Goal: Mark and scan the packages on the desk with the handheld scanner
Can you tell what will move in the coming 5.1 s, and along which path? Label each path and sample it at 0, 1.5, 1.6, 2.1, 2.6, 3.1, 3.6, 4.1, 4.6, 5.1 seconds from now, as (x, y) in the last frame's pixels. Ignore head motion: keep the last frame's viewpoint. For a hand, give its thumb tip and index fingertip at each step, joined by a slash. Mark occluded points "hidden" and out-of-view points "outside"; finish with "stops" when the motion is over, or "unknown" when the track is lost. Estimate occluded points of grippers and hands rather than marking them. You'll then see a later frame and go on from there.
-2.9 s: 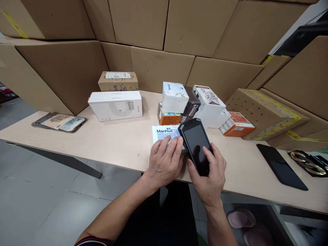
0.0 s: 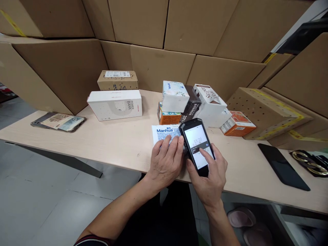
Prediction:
black handheld scanner: (197, 146) (220, 150) (217, 150) (215, 145) (217, 146) (222, 148) stops
white Manhua tissue pack: (169, 135) (176, 137) (175, 137) (175, 137) (175, 137) (175, 136) (174, 137) (174, 137) (175, 136) (146, 81)
black and clear pen: hidden (194, 160) (194, 160) (194, 160) (194, 160) (194, 160) (192, 158) (191, 156) (190, 155) (186, 153)
left hand: (181, 152)/(182, 138) (182, 153)/(184, 139) (182, 153)/(184, 139) (181, 153)/(184, 140) (179, 152)/(184, 140) (179, 151)/(182, 140) (178, 152)/(183, 140) (178, 152)/(182, 139) (164, 148)/(170, 127) (133, 87)/(124, 72)
right hand: (189, 160)/(200, 150) (212, 159)/(228, 148) (212, 158)/(225, 148) (211, 152)/(221, 144) (218, 150)/(222, 142) (202, 137)/(195, 129) (197, 148)/(186, 146) (195, 149)/(186, 147) (197, 150)/(186, 148) (197, 150)/(186, 150)

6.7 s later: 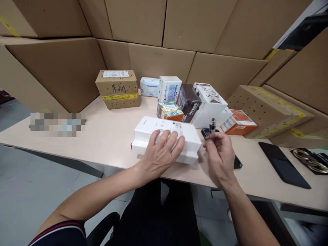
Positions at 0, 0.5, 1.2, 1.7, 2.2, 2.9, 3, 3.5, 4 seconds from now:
black and clear pen: (212, 130) (196, 136) (192, 137) (198, 137) (206, 135) (210, 133) (214, 132) (192, 144) (222, 135)
white power bank box: (167, 132) (163, 131) (163, 132) (163, 134) (170, 133) (167, 139) (168, 143) (166, 154) (170, 156)
white power bank box: (165, 150) (162, 126) stops
left hand: (174, 147)/(183, 137) (173, 162)/(172, 138) (156, 143)/(144, 121) (142, 135)/(140, 124) (143, 139)/(141, 123) (127, 136)/(136, 132) (126, 137)/(137, 135) (137, 150)/(141, 144) (143, 146)/(143, 140)
right hand: (208, 140)/(208, 137) (195, 142)/(194, 139) (180, 151)/(184, 131) (190, 144)/(190, 132) (194, 141)/(194, 131) (199, 144)/(197, 133) (205, 141)/(199, 136) (187, 151)/(185, 151) (210, 136)/(207, 140)

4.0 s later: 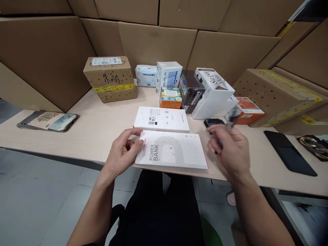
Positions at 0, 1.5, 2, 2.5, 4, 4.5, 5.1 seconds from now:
black handheld scanner: (217, 126) (217, 126) (217, 126) (227, 139) (187, 160) stops
black and clear pen: (229, 126) (204, 137) (221, 143) (205, 144) stops
white power bank box: (171, 150) (167, 152) (170, 150) (171, 150) (159, 148) (154, 140) (155, 141)
left hand: (142, 141)/(142, 135) (142, 141)/(150, 137) (143, 139)/(149, 137) (143, 139)/(149, 137) (161, 165)/(167, 149) (166, 159)/(165, 139) (168, 165)/(168, 143)
right hand: (215, 127)/(211, 131) (184, 135)/(186, 141) (203, 130)/(201, 123) (205, 141)/(195, 132) (182, 175)/(202, 163) (180, 174)/(198, 161) (180, 174)/(196, 161)

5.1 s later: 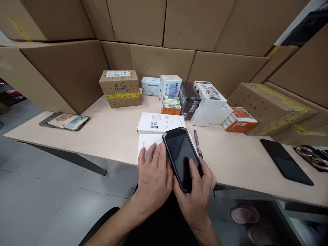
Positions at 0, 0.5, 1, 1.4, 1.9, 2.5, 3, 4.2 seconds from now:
black handheld scanner: (182, 158) (182, 157) (182, 157) (182, 157) (183, 157) (229, 150) (227, 145) (230, 147)
white power bank box: (155, 141) (156, 144) (155, 142) (155, 142) (155, 142) (169, 148) (169, 149) (161, 147)
left hand: (166, 164)/(166, 144) (166, 166)/(169, 147) (163, 164)/(167, 146) (164, 163)/(167, 151) (164, 163)/(168, 159) (167, 162)/(167, 160) (168, 164)/(168, 156) (145, 158)/(129, 140)
right hand: (177, 173)/(191, 160) (176, 173)/(190, 159) (177, 172)/(191, 158) (177, 172)/(192, 158) (178, 174)/(193, 159) (221, 159)/(243, 148) (220, 152)/(234, 146) (183, 163)/(186, 146)

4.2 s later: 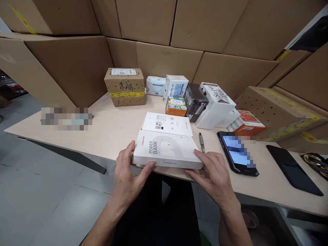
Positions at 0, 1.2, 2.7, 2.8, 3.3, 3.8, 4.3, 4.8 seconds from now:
white power bank box: (167, 150) (196, 144) (169, 131) (168, 131) (171, 133) (170, 136) (168, 140) (168, 138)
white power bank box: (167, 124) (166, 123) (178, 112) stops
left hand: (150, 160)/(135, 141) (157, 133)/(160, 116) (153, 137)/(143, 119) (152, 137)/(145, 124) (153, 138)/(145, 131) (129, 131)/(140, 123) (143, 137)/(143, 126) (148, 139)/(139, 118)
right hand: (189, 167)/(194, 150) (209, 163)/(218, 153) (191, 140)/(190, 129) (191, 138)/(190, 131) (192, 139)/(192, 132) (213, 135)/(194, 136) (193, 141)/(194, 136) (195, 139)/(199, 122)

